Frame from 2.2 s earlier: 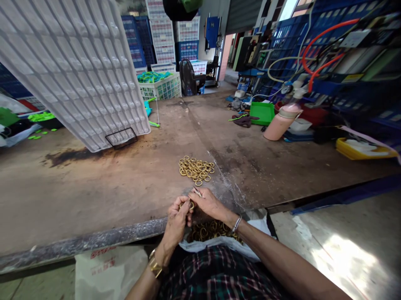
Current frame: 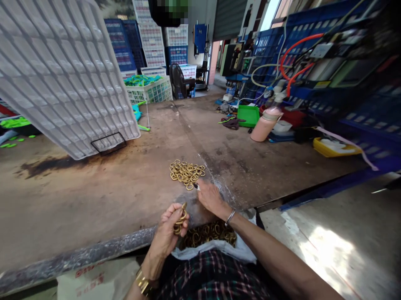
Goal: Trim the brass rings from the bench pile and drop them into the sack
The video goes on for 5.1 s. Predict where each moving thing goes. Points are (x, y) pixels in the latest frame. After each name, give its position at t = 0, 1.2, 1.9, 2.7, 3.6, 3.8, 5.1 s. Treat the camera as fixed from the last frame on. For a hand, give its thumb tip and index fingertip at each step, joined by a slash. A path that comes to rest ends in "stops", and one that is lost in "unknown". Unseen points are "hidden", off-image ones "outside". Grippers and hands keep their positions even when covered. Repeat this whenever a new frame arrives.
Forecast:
small trimming knife: (197, 187) (222, 205) (213, 212) (203, 219) (191, 190) (190, 191) (200, 204)
brass ring: hidden (211, 208) (200, 215) (198, 218) (193, 222) (187, 222) hidden
brass ring: hidden hidden (189, 186) (189, 186) (189, 186) (187, 184) (191, 210)
left hand: (183, 209)/(183, 212) (211, 237)/(207, 233) (200, 218)/(201, 223) (199, 219)/(200, 224) (192, 218)/(193, 221) (185, 215)/(188, 218) (192, 209)/(194, 217)
right hand: (201, 189)/(197, 185) (213, 206)/(210, 208) (205, 211)/(204, 218) (206, 221)/(200, 223) (193, 192)/(192, 186) (195, 192)/(192, 188) (192, 206)/(193, 209)

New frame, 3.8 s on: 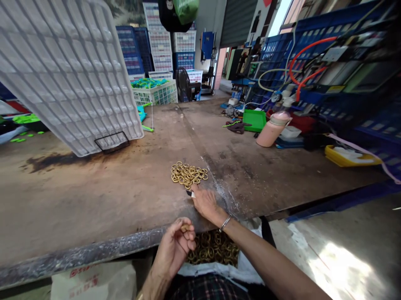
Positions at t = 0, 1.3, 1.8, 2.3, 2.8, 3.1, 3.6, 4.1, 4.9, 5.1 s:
small trimming knife: (191, 194) (201, 208) (197, 217) (194, 217) (202, 181) (200, 183) (194, 209) (197, 206) (189, 216) (189, 217)
brass ring: (185, 227) hidden hidden hidden (185, 233) (180, 231) (180, 230) (180, 233) stops
brass ring: (188, 187) (191, 214) (191, 214) (189, 215) (189, 215) (184, 215) hidden hidden hidden hidden
brass ring: hidden hidden hidden hidden hidden (197, 181) (183, 212) (185, 211) (184, 214) (184, 215)
left hand: (184, 219)/(187, 222) (192, 213)/(193, 223) (188, 212)/(190, 222) (190, 216)/(191, 224) (188, 213)/(189, 218) (183, 213)/(183, 213) (183, 212)/(182, 216) (184, 213)/(183, 218) stops
right hand: (196, 196)/(193, 191) (192, 210)/(193, 214) (199, 217)/(194, 218) (200, 218)/(195, 215) (200, 183)/(201, 179) (196, 184)/(195, 182) (185, 209)/(183, 211) (190, 206)/(188, 211) (194, 219)/(188, 218) (193, 219)/(188, 217)

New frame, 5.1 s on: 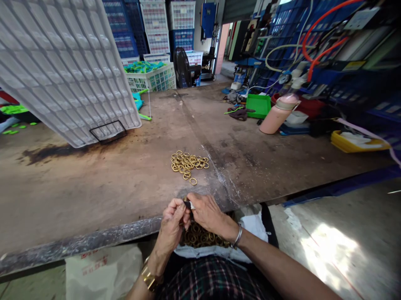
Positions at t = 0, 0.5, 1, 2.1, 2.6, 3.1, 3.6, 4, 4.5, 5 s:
small trimming knife: (190, 205) (191, 208) (197, 179) (194, 197) (197, 201) (198, 205) (193, 206) (194, 202) (189, 195) (197, 192)
brass ring: (180, 223) (179, 226) (178, 229) (175, 223) hidden hidden hidden (158, 228) (162, 221) hidden
brass ring: (193, 181) (193, 181) (193, 182) (181, 203) (185, 218) (189, 216) (189, 215) (160, 221) hidden hidden
brass ring: hidden hidden hidden hidden hidden hidden hidden (182, 207) (186, 199) (188, 194)
left hand: (184, 204)/(184, 209) (185, 207)/(184, 214) (181, 208)/(183, 213) (180, 200)/(182, 204) (186, 209)/(186, 216) (187, 210)/(187, 216) (187, 212)/(187, 220) (162, 206)/(163, 216) (167, 203)/(166, 207) (185, 193)/(187, 195)
right hand: (195, 207)/(190, 205) (195, 209)/(190, 206) (195, 181)/(199, 178) (189, 197)/(185, 198) (188, 201)/(192, 210) (194, 205)/(191, 207) (197, 207)/(192, 205) (190, 202)/(190, 199) (191, 198)/(188, 195) (192, 193)/(189, 192)

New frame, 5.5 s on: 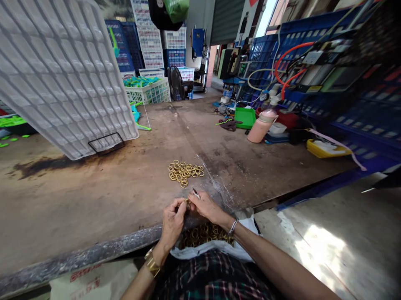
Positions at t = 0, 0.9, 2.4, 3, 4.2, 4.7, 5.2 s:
small trimming knife: (196, 193) (191, 204) (192, 199) (193, 199) (189, 206) (186, 184) (186, 183)
brass ring: hidden hidden (183, 202) (184, 205) (185, 206) (176, 211) (176, 214)
left hand: (187, 202)/(191, 205) (186, 203)/(187, 209) (181, 204)/(180, 207) (183, 204)/(184, 208) (183, 206)/(184, 214) (175, 203)/(175, 209) (177, 207)/(175, 208)
right hand: (190, 194)/(192, 205) (194, 206)/(190, 206) (186, 199)/(184, 203) (185, 200)/(187, 206) (191, 207)/(188, 207) (187, 186)/(185, 181) (188, 185)/(186, 182)

